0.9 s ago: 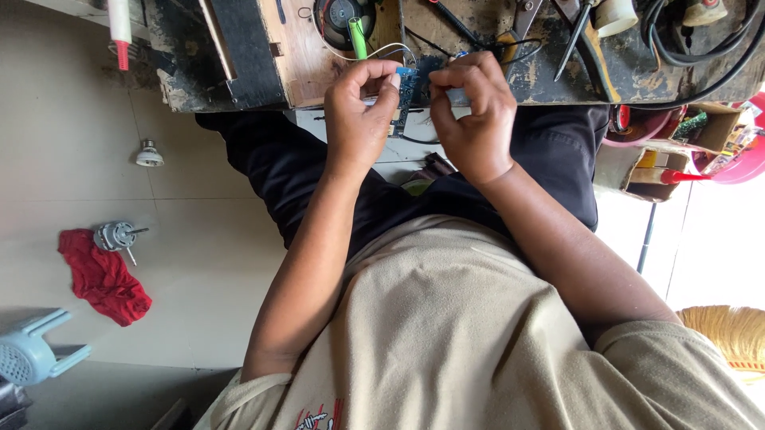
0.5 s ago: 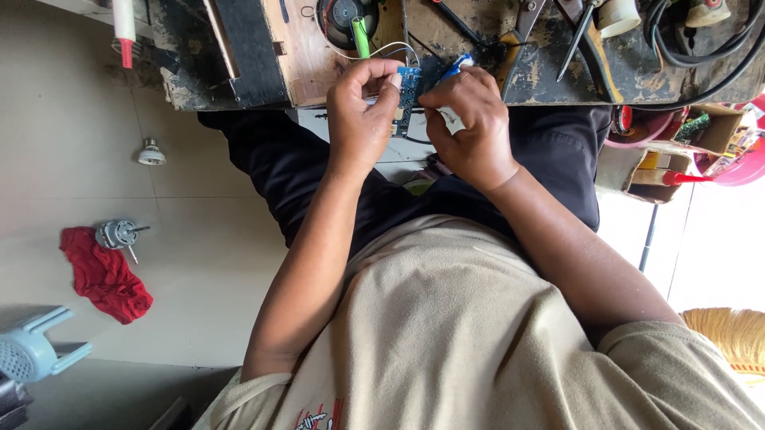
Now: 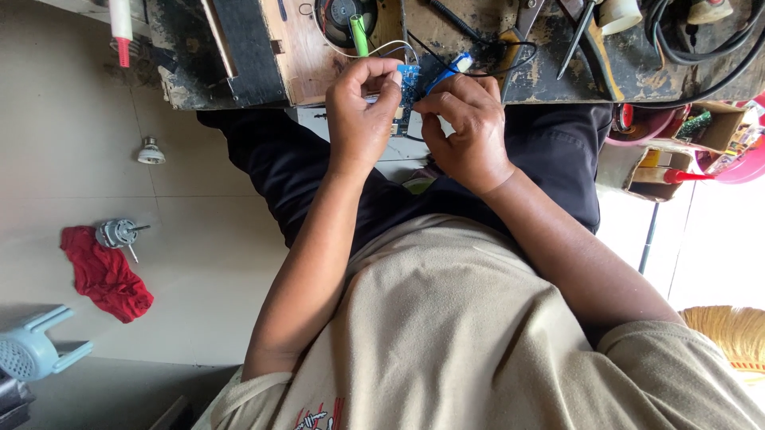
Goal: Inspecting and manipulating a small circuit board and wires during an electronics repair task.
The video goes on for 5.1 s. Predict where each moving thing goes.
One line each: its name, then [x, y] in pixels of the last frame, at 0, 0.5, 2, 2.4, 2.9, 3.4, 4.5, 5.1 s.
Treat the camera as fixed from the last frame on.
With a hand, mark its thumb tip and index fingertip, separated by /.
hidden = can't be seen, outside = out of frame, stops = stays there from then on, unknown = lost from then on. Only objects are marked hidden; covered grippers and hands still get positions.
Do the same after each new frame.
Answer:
blue battery pack with white end and wires: [452, 69] [454, 67] [460, 67] [460, 68] [460, 67] [461, 67] [456, 72] [431, 86]
right hand: [430, 107]/[417, 109] [430, 118]/[428, 90] [433, 120]/[419, 72] [436, 120]/[418, 71] [436, 118]/[418, 70] [434, 114]/[418, 70] [431, 123]/[412, 75] [432, 122]/[429, 77]

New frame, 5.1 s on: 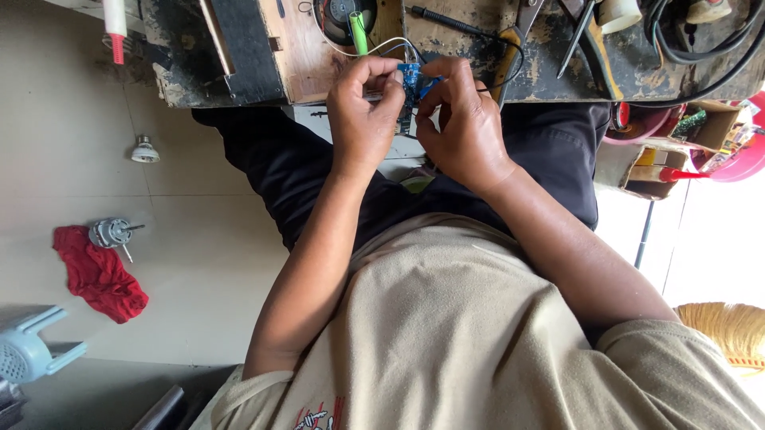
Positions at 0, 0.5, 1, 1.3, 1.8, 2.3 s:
blue battery pack with white end and wires: [432, 85] [431, 86] [434, 84] [447, 78] [450, 74] [455, 67]
right hand: [432, 121]/[429, 75] [430, 121]/[429, 77] [431, 120]/[424, 82] [441, 103]/[423, 88] [418, 110]/[420, 115] [421, 111]/[426, 97]

